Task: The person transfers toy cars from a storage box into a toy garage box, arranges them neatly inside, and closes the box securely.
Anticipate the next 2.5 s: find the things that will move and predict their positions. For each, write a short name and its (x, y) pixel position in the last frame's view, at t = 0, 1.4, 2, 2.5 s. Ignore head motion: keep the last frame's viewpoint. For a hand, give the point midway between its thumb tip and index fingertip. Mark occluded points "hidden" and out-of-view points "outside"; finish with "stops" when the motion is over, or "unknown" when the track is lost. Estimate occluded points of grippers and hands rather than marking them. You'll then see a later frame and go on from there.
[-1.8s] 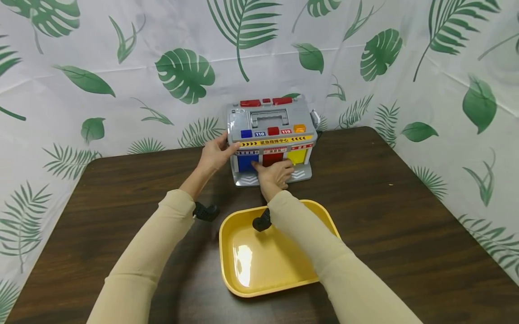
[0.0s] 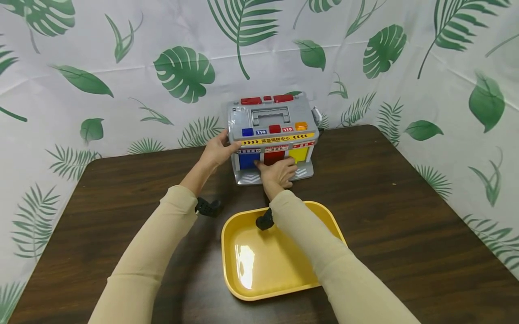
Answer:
left hand: (238, 134) (237, 134) (238, 135) (222, 136)
right hand: (275, 159) (277, 157) (283, 158) (300, 163)

